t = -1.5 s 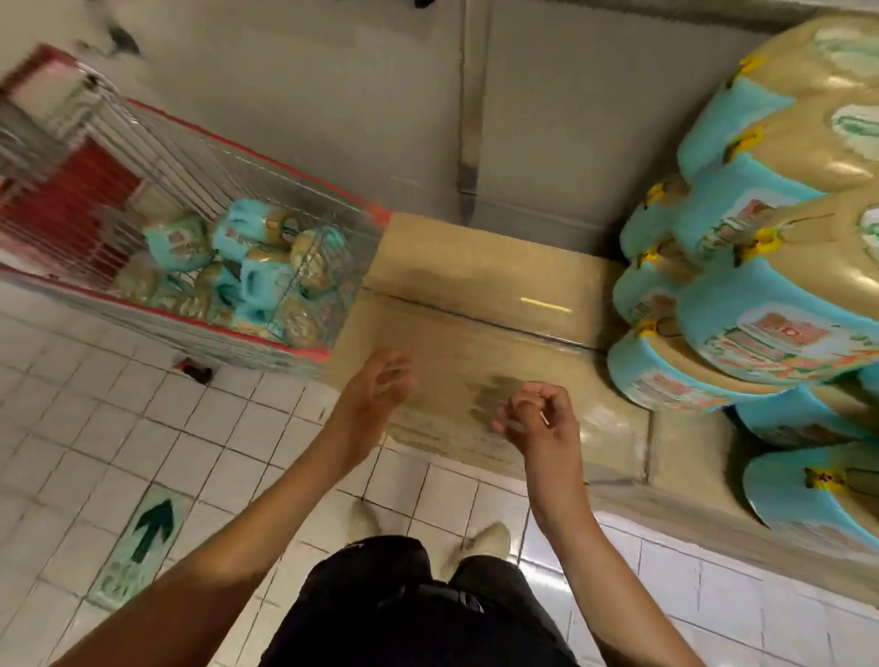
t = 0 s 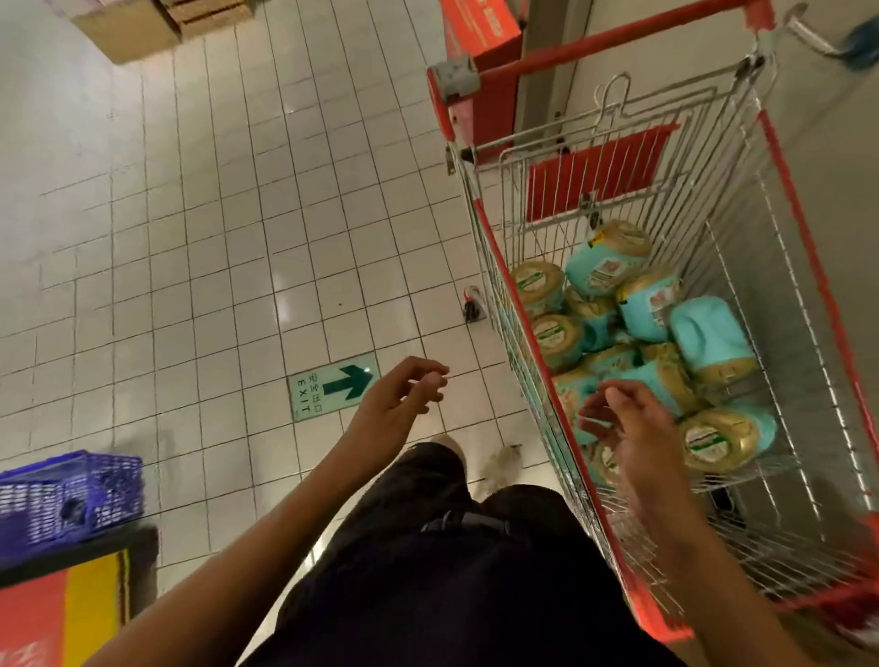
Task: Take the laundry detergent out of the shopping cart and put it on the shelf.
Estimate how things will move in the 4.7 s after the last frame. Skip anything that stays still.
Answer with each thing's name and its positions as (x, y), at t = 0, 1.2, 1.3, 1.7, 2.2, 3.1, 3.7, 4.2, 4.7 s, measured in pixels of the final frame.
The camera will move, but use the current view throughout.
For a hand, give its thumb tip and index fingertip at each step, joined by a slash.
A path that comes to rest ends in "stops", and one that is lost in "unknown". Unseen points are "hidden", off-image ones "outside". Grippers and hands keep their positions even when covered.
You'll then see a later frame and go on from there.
teal detergent jug with gold lid: (607, 259) (607, 259) (607, 259) (613, 252) (604, 257) (589, 313) (540, 645) outside outside
left hand: (434, 371)/(446, 370) (584, 243)/(567, 241) (587, 250)/(568, 239) (616, 262)/(593, 240) (605, 231)/(589, 240) (616, 225)/(609, 275) (630, 626)/(608, 634) outside outside
right hand: (611, 395)/(598, 391) (627, 247)/(625, 248) (641, 243)/(634, 245) (648, 241)/(644, 246) (667, 228)/(646, 239) (680, 340)/(645, 317) outside outside outside

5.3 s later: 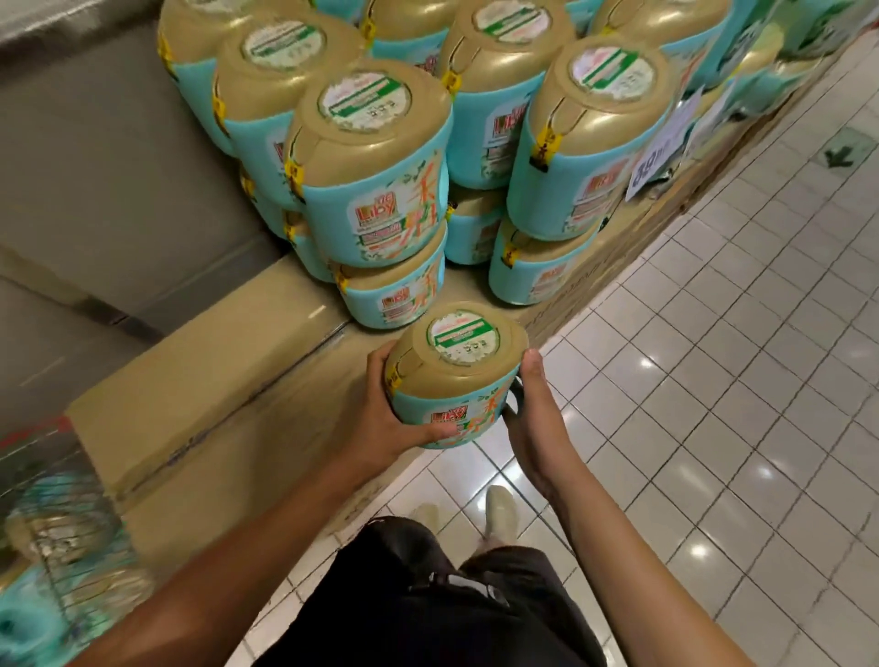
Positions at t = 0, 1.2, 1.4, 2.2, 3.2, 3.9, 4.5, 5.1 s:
teal detergent jug with gold lid: (453, 374) (458, 306) stops
left hand: (451, 434)/(411, 353) (411, 414)/(387, 393) (319, 542)/(314, 521) outside outside outside outside outside
right hand: (527, 345)/(500, 331) (486, 367)/(484, 367) (399, 476)/(395, 478) outside outside outside outside outside

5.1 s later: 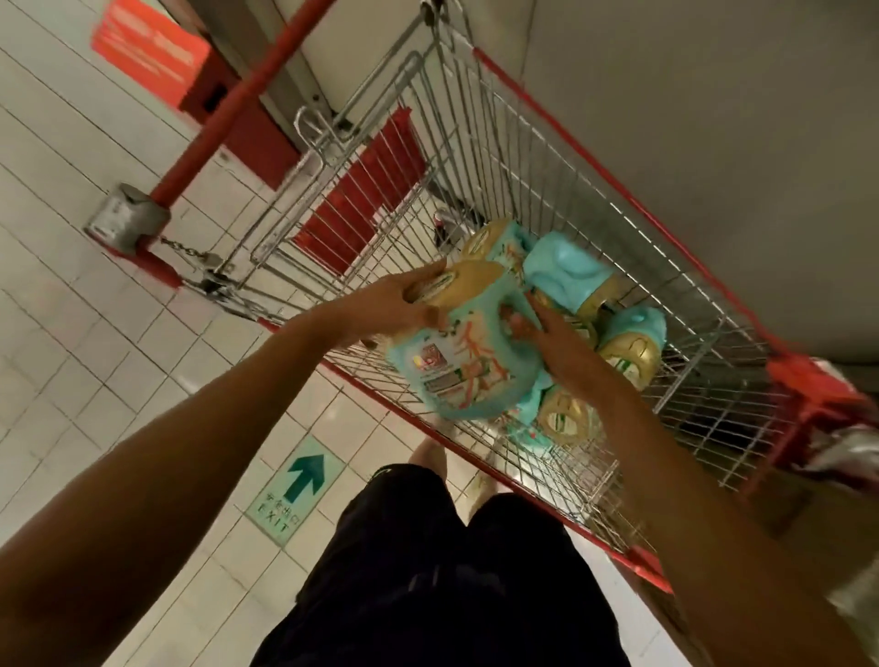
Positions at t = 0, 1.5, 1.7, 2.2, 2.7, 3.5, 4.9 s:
teal detergent jug with gold lid: (464, 341) outside outside outside outside outside outside
left hand: (448, 322)/(443, 266) outside outside outside outside outside outside
right hand: (502, 310)/(491, 295) outside outside outside outside unknown

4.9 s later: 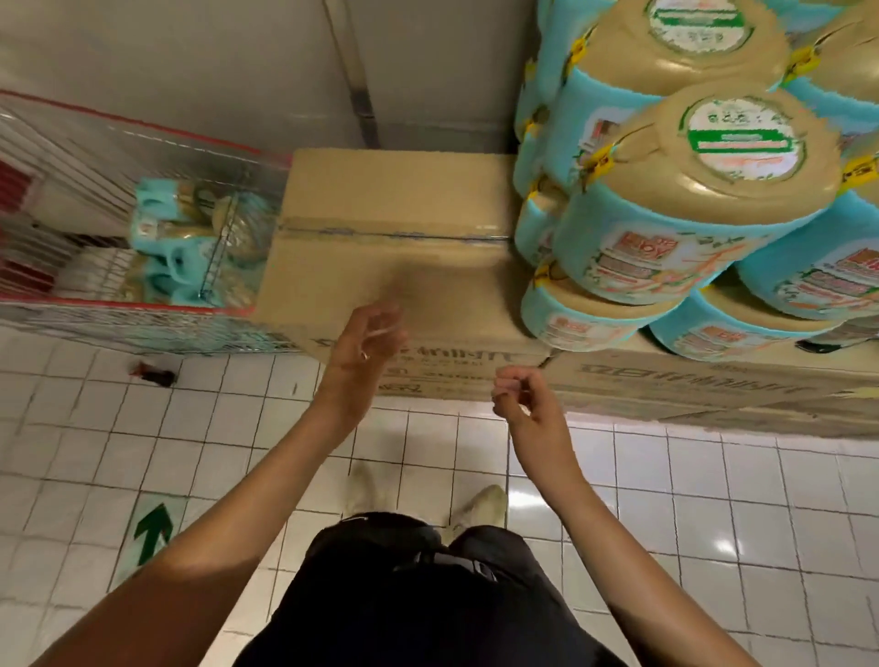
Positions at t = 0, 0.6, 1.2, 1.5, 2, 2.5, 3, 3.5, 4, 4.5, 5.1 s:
teal detergent jug with gold lid: (188, 256) (188, 256) (188, 256) (188, 256) (183, 244) (204, 248) (118, 245) (100, 197) (239, 190) (304, 170) (415, 91)
left hand: (402, 331)/(401, 307) (15, 435)/(47, 424) outside outside (59, 252)/(53, 251) (73, 247)/(78, 255) (56, 230)/(65, 234) (33, 188)/(87, 173) (204, 214)/(224, 147) (304, 233)/(302, 153) (411, 161)/(407, 100)
right hand: (500, 397)/(496, 381) (209, 365)/(195, 366) (125, 306)/(112, 308) (88, 258)/(86, 262) (119, 244)/(169, 241) (158, 249)/(200, 245) (114, 241)/(135, 240) (109, 210)/(122, 194) (271, 222)/(279, 189) (279, 186)/(360, 194) (393, 111)/(451, 131)

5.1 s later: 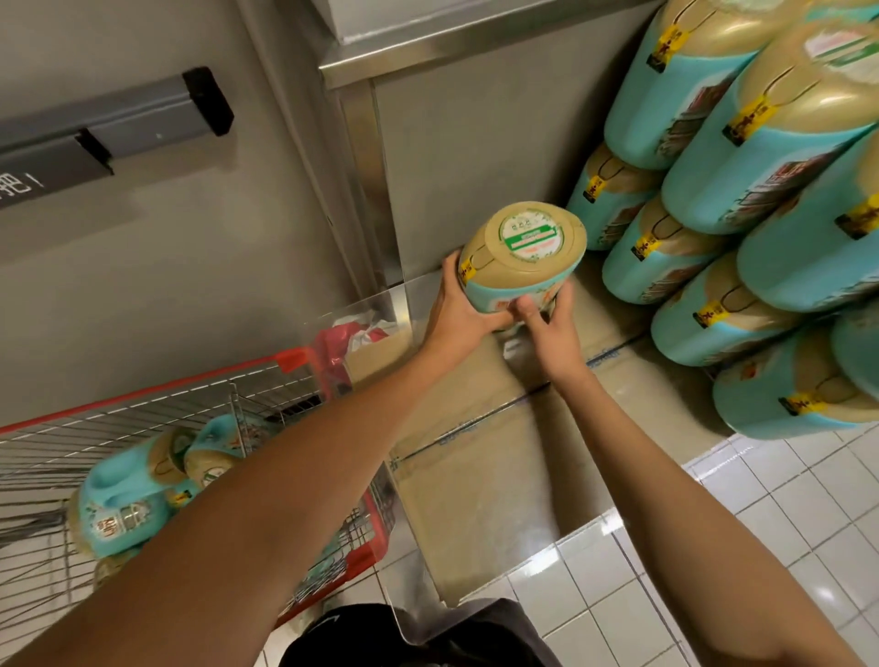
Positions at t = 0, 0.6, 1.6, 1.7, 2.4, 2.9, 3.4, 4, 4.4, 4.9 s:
teal detergent jug with gold lid: (519, 256) (526, 219) (525, 229) stops
teal detergent jug with gold lid: (135, 468) (135, 468) (135, 468) (135, 468) (135, 468) (135, 469) (134, 494) (137, 544) (250, 516) (390, 439)
left hand: (523, 320)/(471, 256) (525, 273)/(468, 222) (219, 484)/(218, 470) (183, 508)/(184, 494) (118, 500)/(128, 501) (97, 456)/(121, 479) (130, 530)/(136, 533) (22, 607)/(97, 575) (138, 615)/(200, 548) (344, 519)/(329, 449)
right hand: (513, 289)/(542, 269) (528, 252)/(547, 237) (260, 438)/(274, 419) (225, 452)/(239, 434) (160, 467)/(162, 473) (112, 453)/(184, 473) (114, 518)/(169, 470) (133, 550)/(132, 526) (246, 525)/(245, 502) (414, 438)/(394, 424)

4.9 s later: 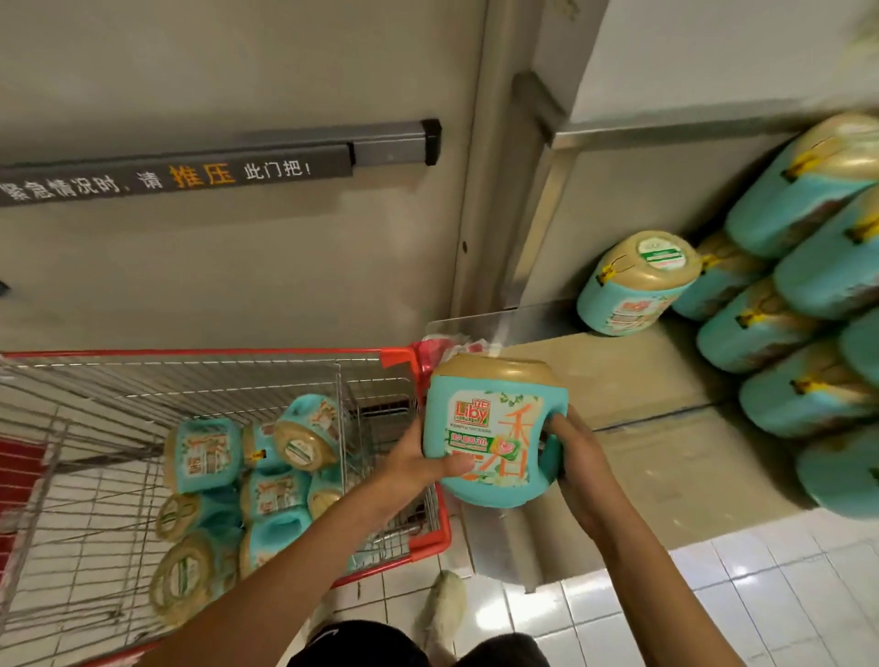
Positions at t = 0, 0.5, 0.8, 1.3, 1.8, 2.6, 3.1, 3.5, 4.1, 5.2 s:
teal detergent jug with gold lid: (494, 430) (571, 432) (598, 425) (625, 383) (645, 359) (666, 348) (686, 360) (686, 360) hidden hidden
left hand: (478, 469)/(458, 417) (560, 482)/(539, 395) (574, 477)/(558, 394) (607, 427)/(586, 353) (626, 401)/(610, 330) (649, 391)/(608, 328) (487, 396)/(491, 385) (267, 445)/(270, 439) (157, 538)/(163, 540) (200, 523)/(206, 526)
right hand: (542, 420)/(522, 408) (613, 458)/(628, 410) (614, 461)/(657, 400) (642, 404)/(683, 360) (666, 377)/(706, 338) (682, 364)/(692, 367) (540, 394)/(540, 394) (355, 410)/(358, 408) (235, 491)/(232, 496) (262, 535)/(276, 521)

